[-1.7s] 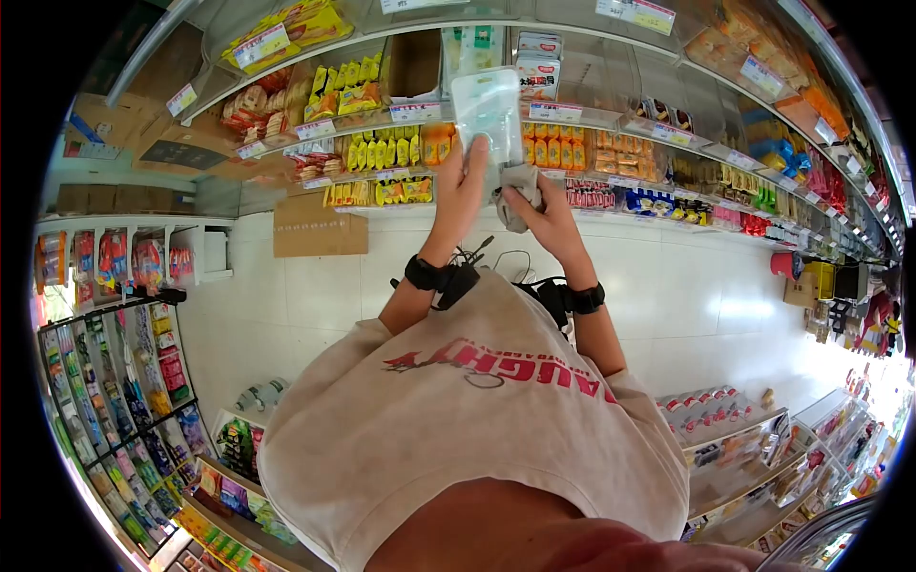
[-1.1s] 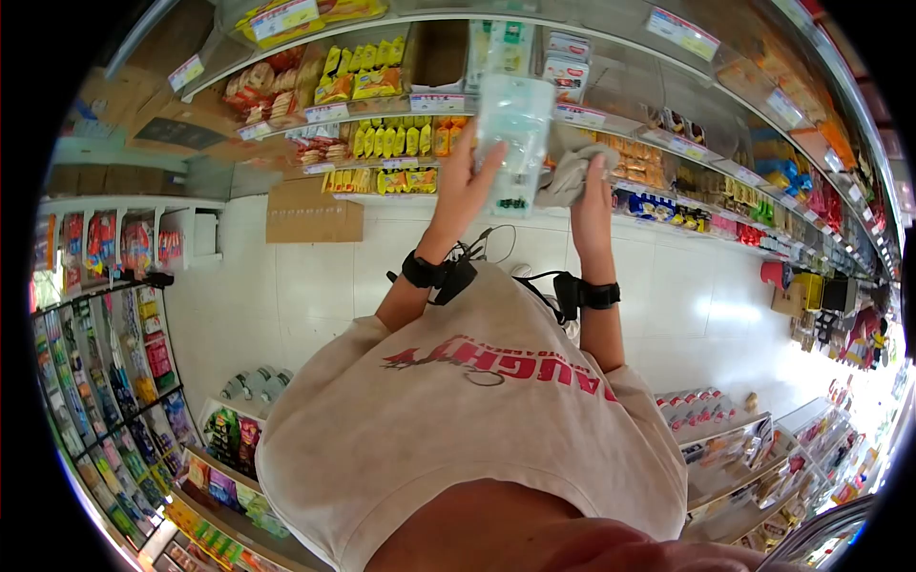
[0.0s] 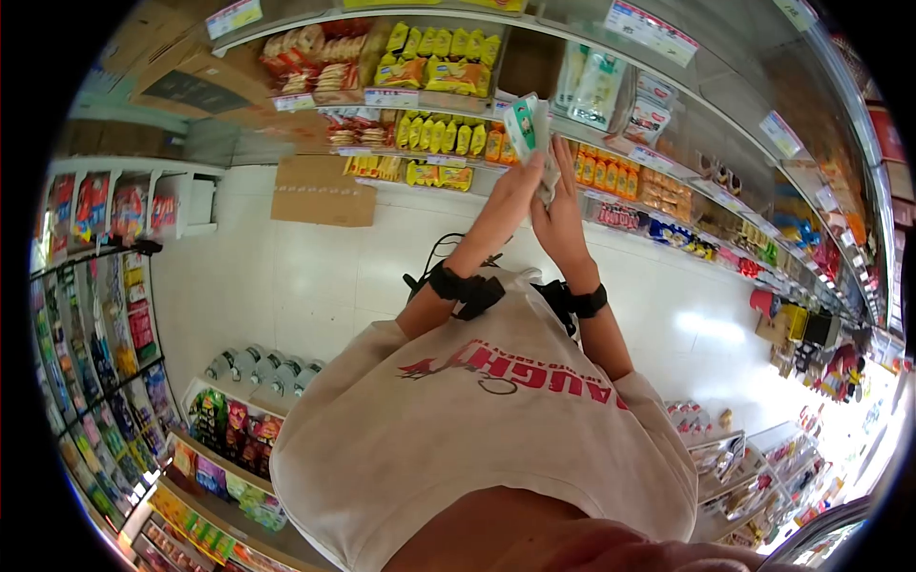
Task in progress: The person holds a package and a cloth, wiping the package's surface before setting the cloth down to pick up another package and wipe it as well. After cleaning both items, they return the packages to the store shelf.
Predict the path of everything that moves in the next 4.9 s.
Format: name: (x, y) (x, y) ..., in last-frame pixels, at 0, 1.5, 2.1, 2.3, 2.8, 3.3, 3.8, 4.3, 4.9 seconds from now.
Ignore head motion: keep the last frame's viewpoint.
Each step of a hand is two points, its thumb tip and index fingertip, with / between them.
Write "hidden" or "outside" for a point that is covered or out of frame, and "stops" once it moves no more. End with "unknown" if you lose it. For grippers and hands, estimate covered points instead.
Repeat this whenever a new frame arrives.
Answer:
green and white snack packet: (528, 136) (680, 184) (657, 207) (648, 202) (581, 216) (555, 203) (598, 194) (627, 191) (557, 151)
gray cloth: (550, 174) (692, 221) (687, 213) (687, 195) (595, 212) (617, 202) (646, 195) (686, 184) (679, 145)
left hand: (536, 152)/(553, 171) (667, 180)/(657, 179) (650, 201)/(638, 207) (619, 202)/(600, 207) (563, 181)/(556, 176) (530, 214)/(541, 183) (587, 198)/(586, 181) (614, 180)/(607, 177) (562, 133)/(567, 138)
right hand: (537, 184)/(544, 148) (710, 204)/(704, 191) (695, 200)/(684, 191) (692, 188)/(686, 183) (584, 228)/(582, 204) (597, 205)/(601, 191) (639, 211)/(641, 195) (684, 194)/(684, 170) (682, 149)/(695, 135)

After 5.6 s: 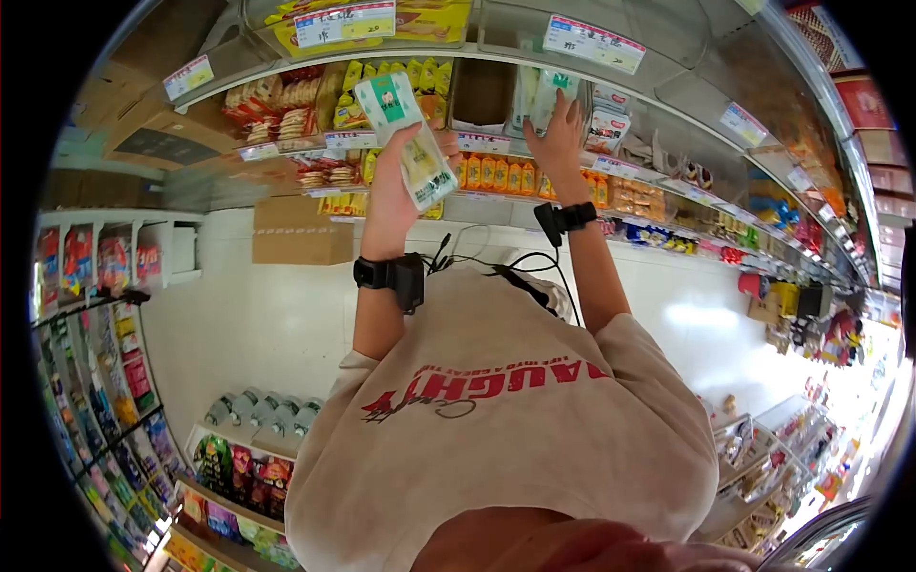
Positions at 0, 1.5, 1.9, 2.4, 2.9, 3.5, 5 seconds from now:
green and white snack packet: (408, 140) (445, 128) (440, 113) (424, 122) (415, 115) (431, 117) (430, 131)
green and white snack packet: hidden hidden hidden hidden (517, 96) (534, 87) (547, 94)
left hand: (414, 127)/(438, 125) (457, 117)/(475, 117) (457, 112)/(466, 109) (437, 120)/(447, 111) (437, 112)/(444, 113) (446, 112)/(452, 105) (445, 113)/(451, 118)
right hand: (529, 123)/(561, 91) (539, 124)/(562, 99) (459, 156)/(457, 133) (532, 116)/(567, 82) (436, 159)/(440, 141) (514, 112)/(552, 84) (538, 108)/(560, 94)

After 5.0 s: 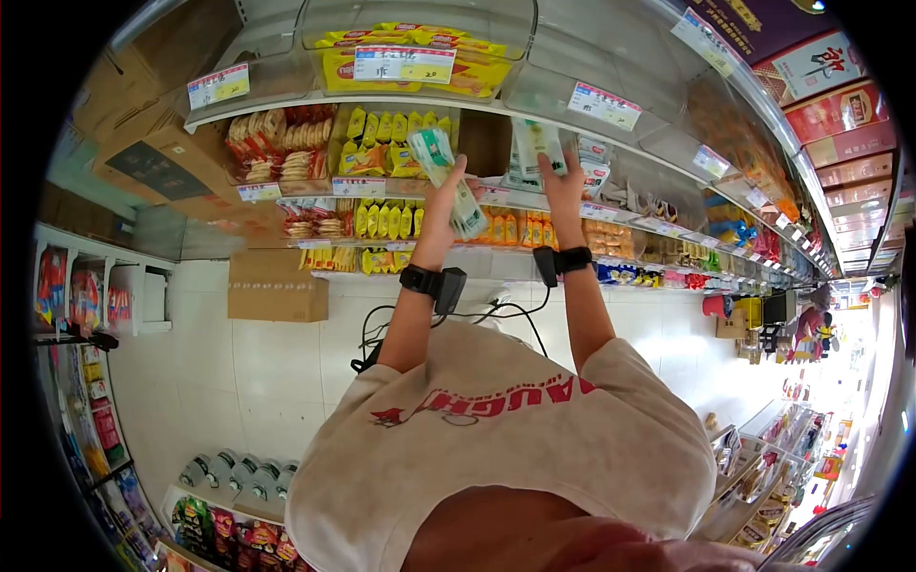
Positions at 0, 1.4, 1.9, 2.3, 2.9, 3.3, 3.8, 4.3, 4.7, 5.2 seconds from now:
green and white snack packet: (545, 147) (466, 162) (464, 154) (454, 154) hidden hidden hidden hidden hidden hidden
green and white snack packet: hidden (531, 144) (531, 141) (509, 150) hidden hidden hidden hidden hidden hidden
left hand: (464, 163)/(464, 168) (477, 181)/(479, 169) (477, 175)/(473, 161) (475, 167)/(469, 163) (476, 180)/(471, 170) (464, 173)/(456, 168) (483, 185)/(478, 172) (461, 185)/(450, 170) (458, 190)/(449, 174) (486, 179)/(480, 166)
right hand: (536, 160)/(553, 147) (494, 216)/(485, 197) (521, 159)/(539, 138) (516, 182)/(519, 160) (516, 165)/(532, 136) (534, 161)/(542, 143) (537, 163)/(522, 161) (521, 156)/(540, 133) (527, 149)/(551, 134) (498, 203)/(497, 173)

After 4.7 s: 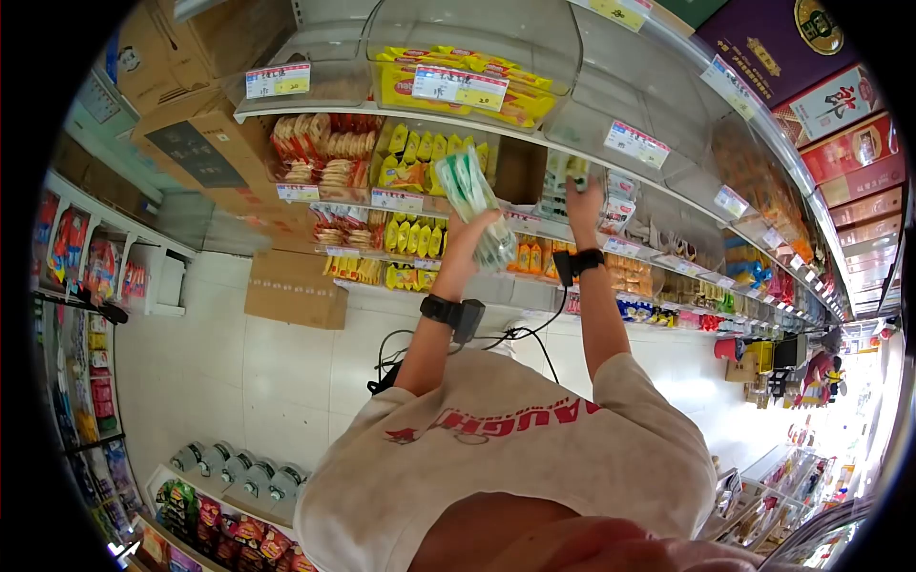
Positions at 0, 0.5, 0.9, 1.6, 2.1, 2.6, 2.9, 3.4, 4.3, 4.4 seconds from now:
green and white snack packet: (471, 209) (498, 196) (502, 196) (472, 208) (541, 206) (610, 244) (607, 242) (649, 317) (650, 300) (637, 302)
left hand: (495, 212)/(488, 197) (523, 205)/(517, 192) (519, 193)/(516, 183) (490, 210)/(482, 191) (559, 238)/(542, 202) (622, 250)/(608, 229) (638, 270)/(606, 225) (654, 328)/(663, 284) (639, 339)/(637, 294) (632, 336)/(624, 301)
right hand: (559, 181)/(583, 168) (531, 229)/(532, 201) (533, 219)/(534, 188) (512, 229)/(523, 208) (581, 243)/(553, 227) (623, 285)/(656, 247) (643, 281)/(608, 270) (664, 299)/(648, 284) (657, 325)/(652, 292) (647, 322)/(640, 288)

